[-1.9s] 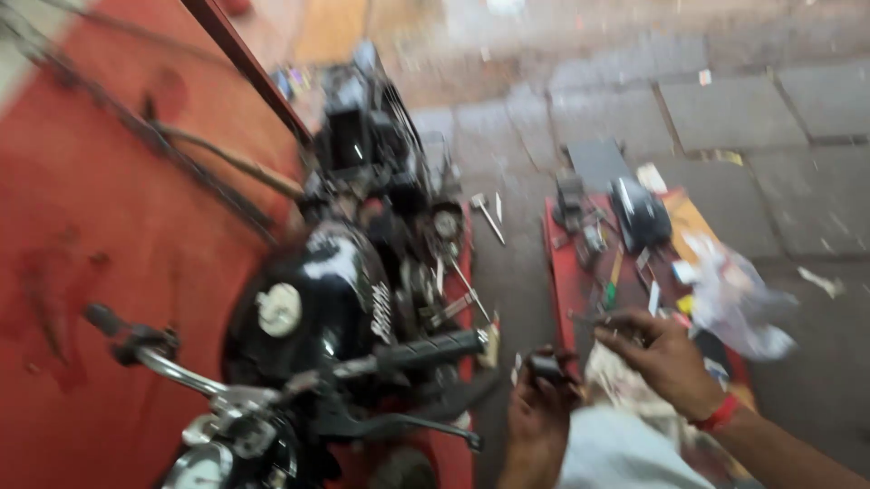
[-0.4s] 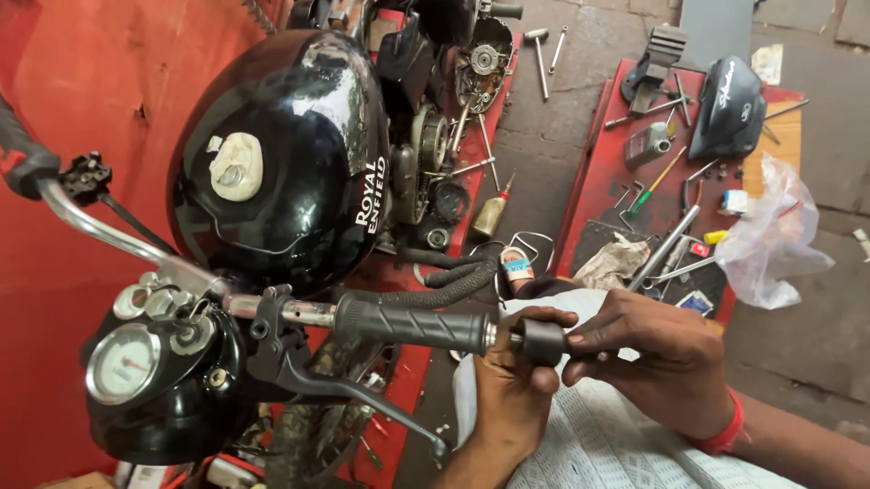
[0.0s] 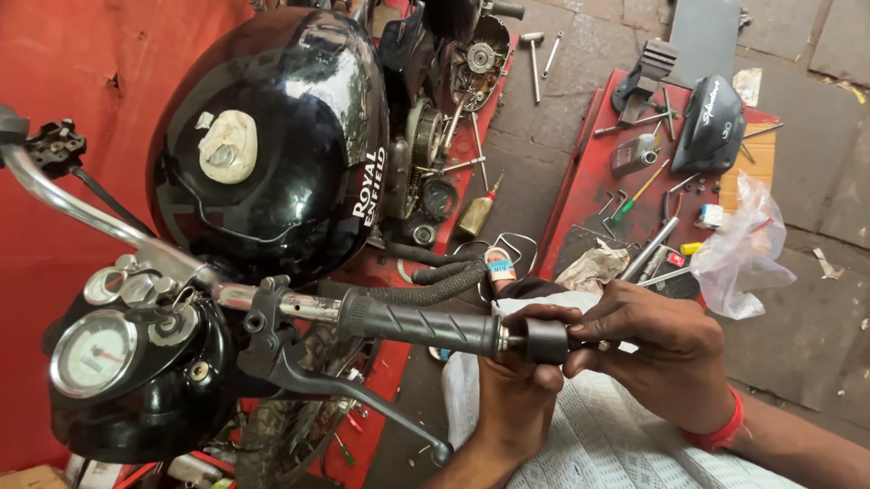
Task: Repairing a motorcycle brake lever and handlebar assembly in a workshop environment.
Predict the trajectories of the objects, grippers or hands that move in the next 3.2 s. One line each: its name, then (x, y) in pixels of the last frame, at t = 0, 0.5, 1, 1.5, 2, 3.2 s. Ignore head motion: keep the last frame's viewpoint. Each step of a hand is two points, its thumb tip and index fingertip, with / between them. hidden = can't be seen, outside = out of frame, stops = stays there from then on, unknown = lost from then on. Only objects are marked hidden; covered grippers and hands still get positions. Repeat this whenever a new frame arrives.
black cylindrical bar-end weight with bolt: (545, 340) (512, 331) (508, 313) (496, 291) (493, 286) (500, 316)
left hand: (552, 376)/(558, 315) (507, 370)/(526, 303) (487, 347)/(507, 284) unknown
right hand: (569, 365)/(578, 333) (558, 353)/(562, 322) (561, 322)/(562, 309) (533, 299)/(545, 289) (553, 335)/(542, 301) (600, 339)/(594, 317)

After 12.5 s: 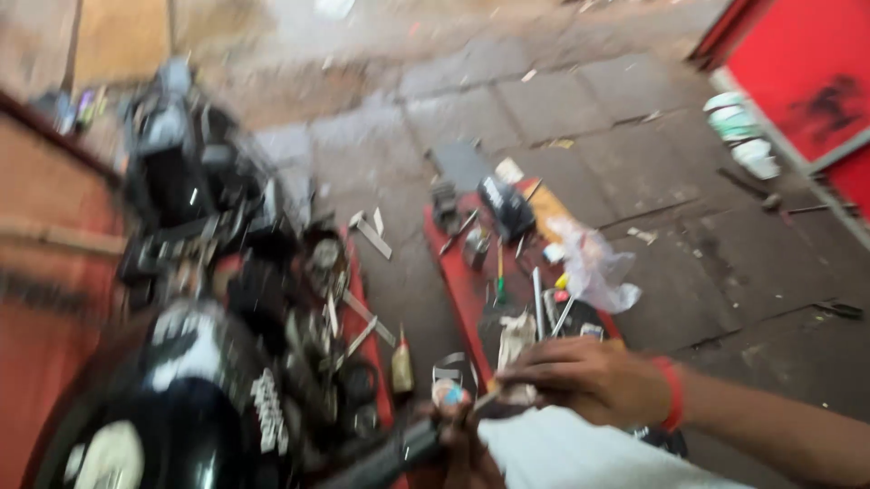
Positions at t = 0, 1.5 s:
left hand: (448, 452)/(429, 433) (451, 416)/(429, 399)
right hand: (540, 401)/(507, 380) (537, 393)/(506, 357)

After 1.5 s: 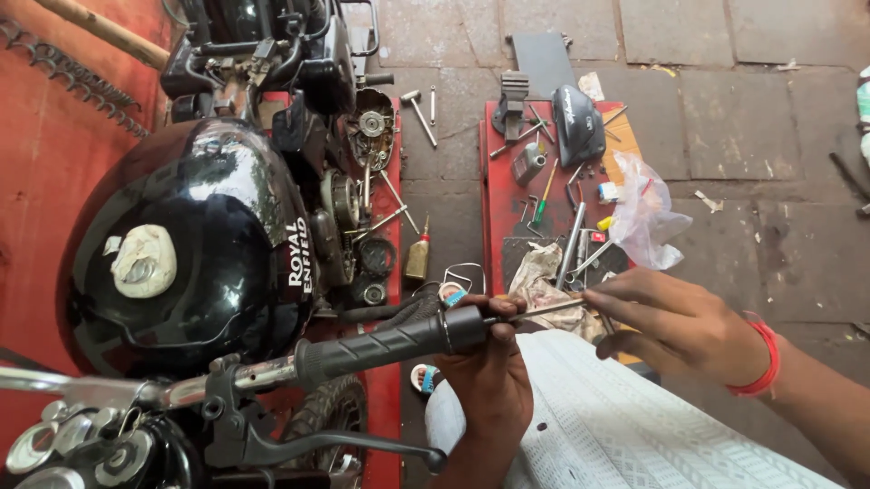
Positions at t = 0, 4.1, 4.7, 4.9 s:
left hand: (504, 325)/(481, 300) (493, 386)/(484, 363) (513, 321)/(488, 298) (518, 318)/(489, 300)
right hand: (608, 330)/(588, 284) (590, 313)/(575, 276) (601, 298)/(603, 331) (591, 319)/(575, 282)

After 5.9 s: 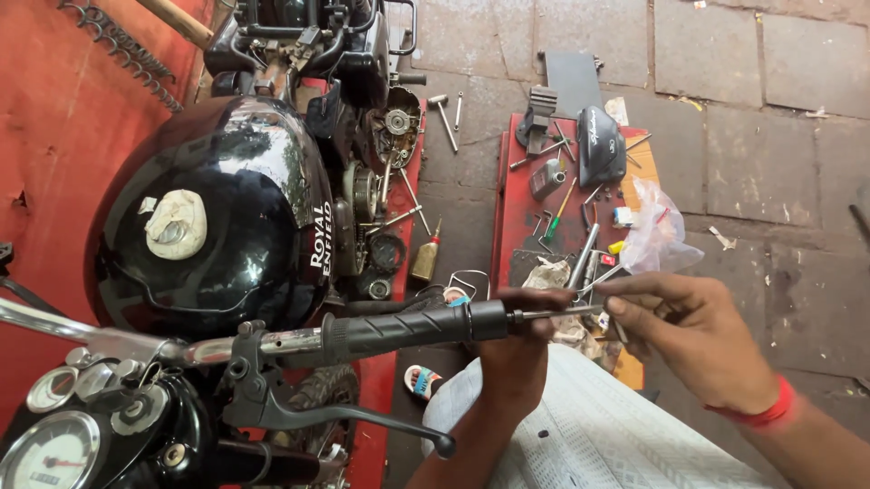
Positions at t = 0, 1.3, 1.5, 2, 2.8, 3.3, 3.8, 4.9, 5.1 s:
silver L-shaped Allen key: (564, 312) (540, 315) (566, 315) (561, 319) (557, 317) (555, 319) (562, 317) (567, 319) (558, 322)
left hand: (547, 320)/(530, 296) (577, 319)/(574, 306) (582, 330)/(568, 310) (575, 330)/(577, 310) (570, 334)/(560, 313) (562, 329)/(555, 314) (562, 316)/(567, 300) (573, 334)/(564, 317) (567, 335)/(556, 317)
right hand: (621, 309)/(606, 280) (636, 299)/(649, 267) (622, 325)/(618, 310) (613, 307)/(597, 276) (617, 326)/(609, 305) (614, 320)/(616, 301) (602, 279)/(587, 295) (622, 305)/(611, 291) (603, 318)/(600, 279)

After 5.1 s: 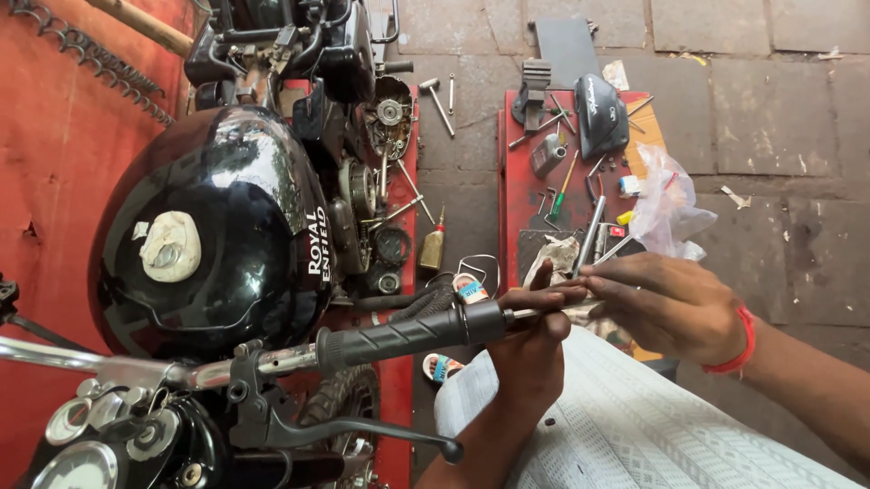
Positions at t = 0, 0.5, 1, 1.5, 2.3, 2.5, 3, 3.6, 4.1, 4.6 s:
left hand: (565, 320)/(554, 303) (560, 313)/(560, 299) (557, 314)/(538, 300) (556, 325)/(550, 310) (554, 326)/(550, 309) (550, 323)/(545, 311) (550, 325)/(530, 306) (549, 325)/(529, 310) (528, 336)/(524, 311) (544, 329)/(537, 316)
right hand: (601, 301)/(594, 262) (609, 288)/(577, 264) (606, 305)/(596, 282) (623, 287)/(620, 258) (610, 287)/(582, 291) (615, 301)/(604, 261) (599, 283)/(605, 288) (600, 294)/(586, 285) (603, 326)/(592, 289) (592, 305)/(592, 265)

